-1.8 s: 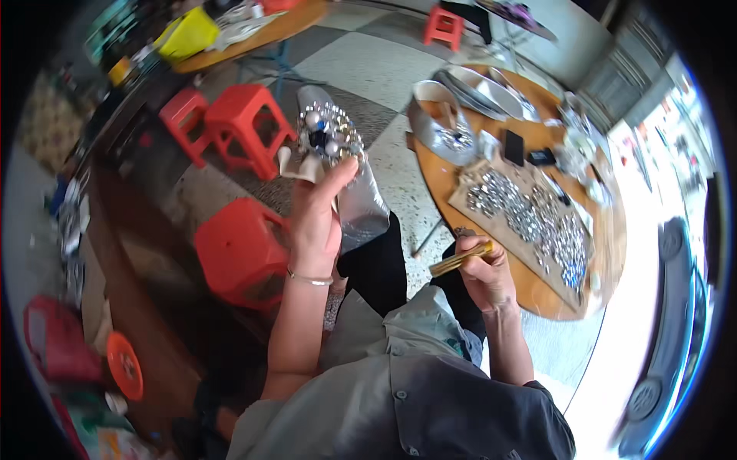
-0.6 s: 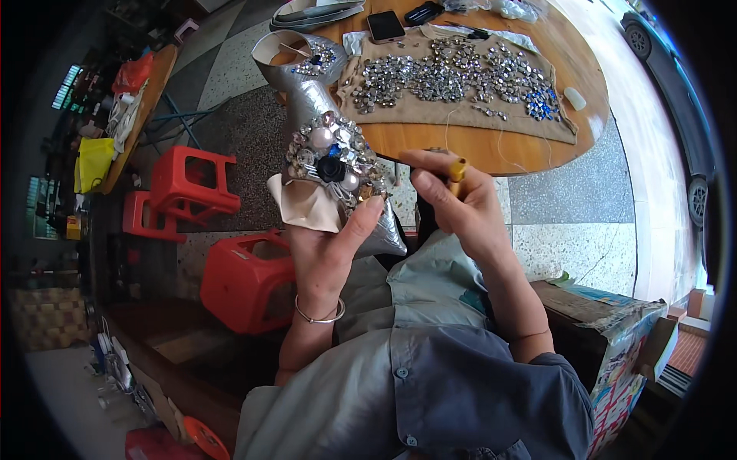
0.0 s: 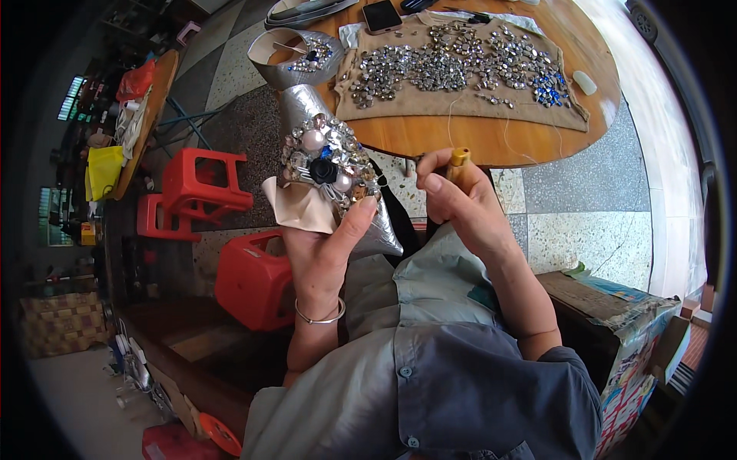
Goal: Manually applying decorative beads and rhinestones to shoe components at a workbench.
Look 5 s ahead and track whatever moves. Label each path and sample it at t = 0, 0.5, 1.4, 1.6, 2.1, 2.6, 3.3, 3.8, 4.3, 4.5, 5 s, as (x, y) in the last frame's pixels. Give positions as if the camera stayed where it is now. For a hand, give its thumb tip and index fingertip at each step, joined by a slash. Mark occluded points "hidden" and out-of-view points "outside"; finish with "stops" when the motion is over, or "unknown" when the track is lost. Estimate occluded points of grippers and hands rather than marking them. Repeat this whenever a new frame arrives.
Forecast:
silver beaded shoe upper: (335, 168) (300, 193) (338, 178) (338, 177) (337, 176) (315, 180) (318, 172) (333, 180) (342, 189) stops
gold lighter: (457, 164) (389, 186) (397, 191) (393, 197) (390, 198) (404, 186) (383, 199) (396, 201) (397, 206) (392, 206) (390, 206)
left hand: (372, 204)/(318, 163) (331, 228)/(285, 191) (359, 206)/(328, 171) (359, 206)/(329, 170) (356, 205)/(325, 174) (333, 215)/(310, 172) (333, 207)/(325, 170) (351, 212)/(327, 172) (369, 219)/(337, 177) (366, 220)/(342, 176) (360, 219)/(349, 180)
right hand: (431, 169)/(422, 180) (391, 185)/(389, 189) (399, 175)/(395, 200) (395, 180)/(391, 204) (389, 178)/(388, 210) (414, 152)/(396, 204) (375, 209)/(372, 207) (398, 189)/(389, 216) (400, 188)/(398, 219) (396, 191)/(398, 220) (392, 191)/(400, 221)

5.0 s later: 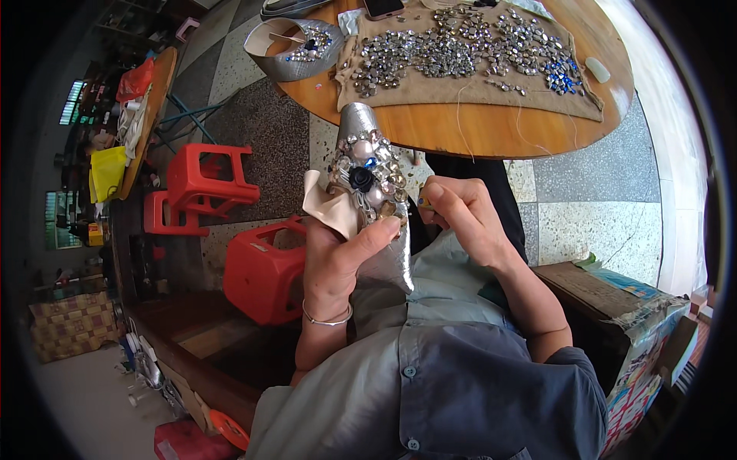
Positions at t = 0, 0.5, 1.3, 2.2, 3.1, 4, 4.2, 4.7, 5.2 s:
silver beaded shoe upper: (371, 186) (379, 179) (350, 189) (326, 176) (341, 180) (351, 172) (350, 176) (358, 169) (328, 170)
gold lighter: (427, 202) (418, 208) (400, 220) (465, 183) (428, 191) (433, 178) (435, 182) (446, 168) (587, 28)
left hand: (396, 224)/(376, 171) (402, 220)/(380, 164) (381, 236)/(362, 163) (354, 239)/(332, 158) (358, 220)/(321, 167) (380, 220)/(344, 168) (374, 217)/(341, 169) (372, 207)/(341, 164) (335, 204)/(317, 165)
right hand: (431, 184)/(439, 220) (435, 183)/(444, 206) (423, 196)/(434, 222) (507, 152)/(462, 205) (409, 193)/(416, 194) (413, 188)/(411, 178) (411, 193)/(413, 186) (425, 179)/(425, 161) (592, 39)/(592, 32)

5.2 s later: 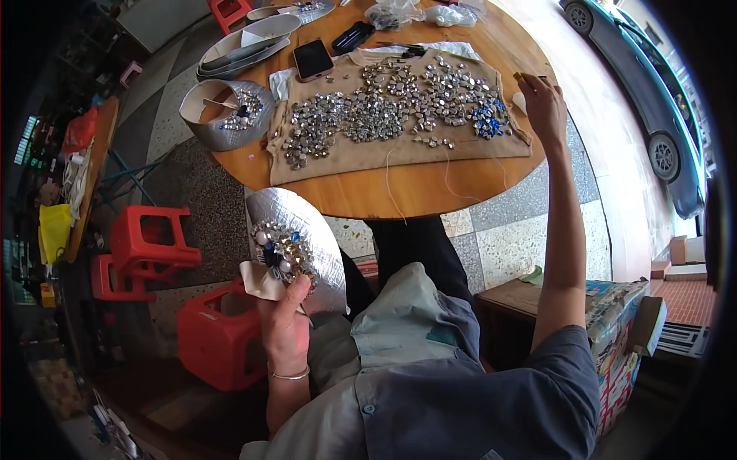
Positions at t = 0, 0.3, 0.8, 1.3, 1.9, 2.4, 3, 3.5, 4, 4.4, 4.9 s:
silver beaded shoe upper: (293, 250) (268, 258) (253, 277) (252, 304) (261, 302) (271, 304) (286, 305) (289, 304) (296, 303) (290, 302) (288, 302)
gold lighter: (522, 79) (514, 82) (500, 112) stops
left hand: (305, 281)/(281, 244) (278, 286)/(257, 251) (268, 314)/(249, 273) (265, 341)/(243, 298) (273, 345)/(251, 298) (281, 346)/(259, 294) (284, 342)/(271, 295) (289, 339)/(274, 292) (291, 337)/(280, 297) (293, 344)/(263, 288) (294, 344)/(263, 286)
right hand: (525, 83)/(525, 75) (517, 70)/(521, 71) (479, 128)/(475, 120) (464, 176)/(456, 170) (333, 313)/(326, 306) (316, 327)/(302, 317) (319, 330)/(307, 317) (320, 327)/(305, 316) (324, 329)/(312, 315) (322, 329)/(310, 307) (326, 328)/(311, 308)

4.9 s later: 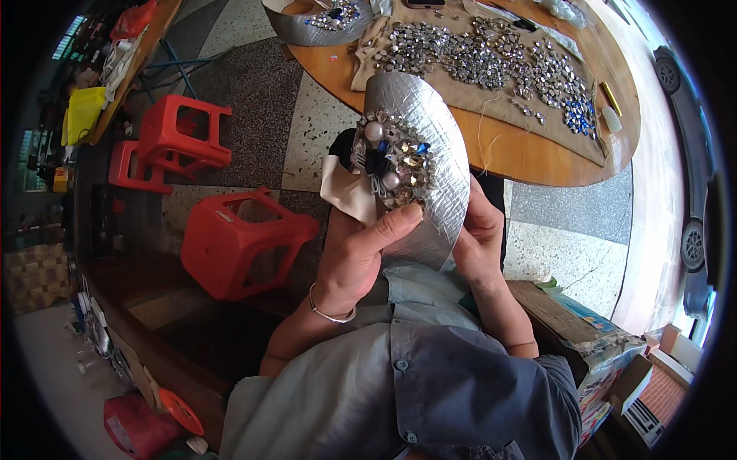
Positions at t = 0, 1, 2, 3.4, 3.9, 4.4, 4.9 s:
silver beaded shoe upper: (411, 168) (419, 170) (431, 179) (344, 160) (299, 169) (303, 172) (329, 190)
sewing needle with thread: hidden hidden hidden (685, 202) (677, 214) (670, 224) (664, 233)
left hand: (416, 212)/(387, 142) (418, 213)/(403, 155) (421, 219)/(405, 158) (357, 206)/(344, 158) (306, 193)/(296, 170) (303, 193)/(295, 165) (329, 200)/(323, 185)
right hand: (435, 212)/(428, 185) (438, 216)/(427, 191) (440, 214)/(440, 172) (695, 220)/(697, 229) unknown

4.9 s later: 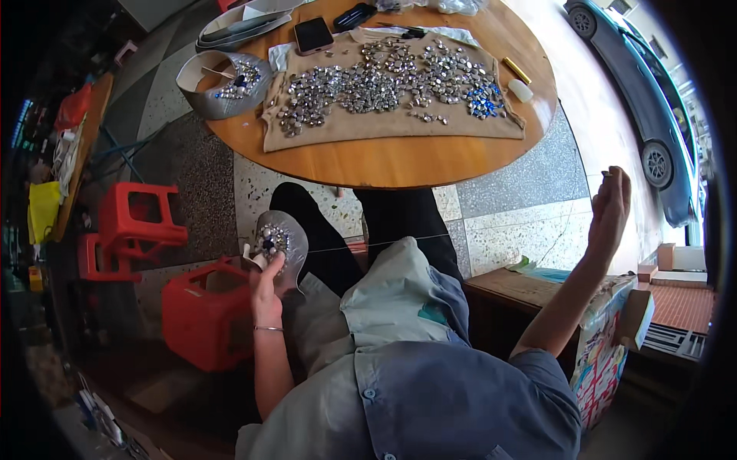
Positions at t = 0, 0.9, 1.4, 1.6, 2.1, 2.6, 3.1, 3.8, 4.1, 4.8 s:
silver beaded shoe upper: (279, 246) (313, 211) (291, 201) (294, 197) (297, 195) (316, 205) (298, 208) (202, 236) (184, 241) (233, 219)
sewing needle with thread: (603, 175) (382, 186) (309, 239) (308, 240) (315, 243) (328, 251) (360, 212) hidden hidden (297, 272)
small blue rhinestone: hidden hidden (297, 231) (299, 233) (310, 240) (325, 251) (367, 220) hidden hidden hidden
left hand: (280, 255)/(273, 243) (313, 231)/(323, 218) (294, 241)/(295, 226) (298, 244)/(295, 228) (309, 249)/(305, 233) (323, 256)/(318, 246) (314, 248)/(293, 207) (212, 234)/(193, 224) (200, 239)/(180, 233) (269, 247)/(240, 228)
right hand: (618, 170)/(610, 167) (389, 183)/(387, 181) (328, 246)/(317, 231) (326, 251)/(319, 236) (333, 255)/(326, 242) (333, 250)/(331, 244) (371, 212)/(353, 196) (668, 239)/(664, 251) (646, 244)/(648, 250) (310, 263)/(305, 260)

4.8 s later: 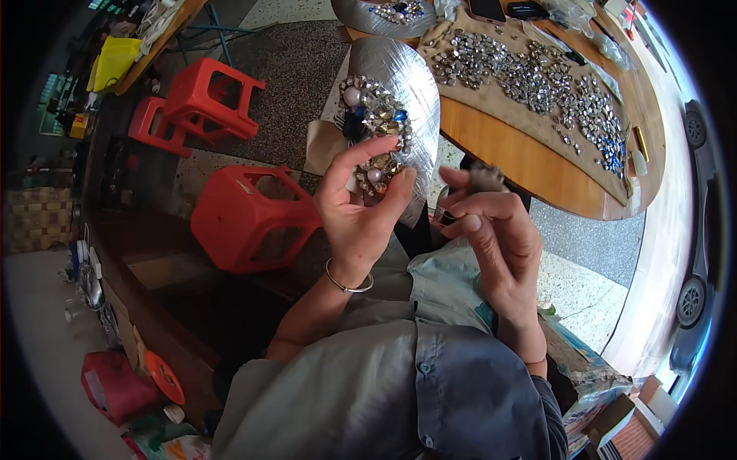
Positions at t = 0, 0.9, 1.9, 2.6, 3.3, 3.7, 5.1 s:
silver beaded shoe upper: (386, 124) (416, 136) (410, 123) (453, 147) (415, 137) (397, 136) (457, 179)
sewing needle with thread: (444, 214) (434, 177) (437, 174) (577, 200) (637, 218) hidden hidden
small blue rhinestone: hidden hidden hidden hidden (392, 164) (386, 170) (433, 211)
left hand: (411, 173)/(390, 137) (429, 185)/(409, 143) (426, 181)/(415, 151) (443, 194)/(423, 128) (398, 194)/(385, 125) (389, 189)/(376, 123) (426, 226)/(431, 161)
right hand: (466, 211)/(460, 205) (449, 190)/(444, 182) (451, 184)/(445, 177) (480, 171)/(458, 169) (649, 220)/(651, 217) (679, 283)/(674, 291) (457, 216)/(448, 209)

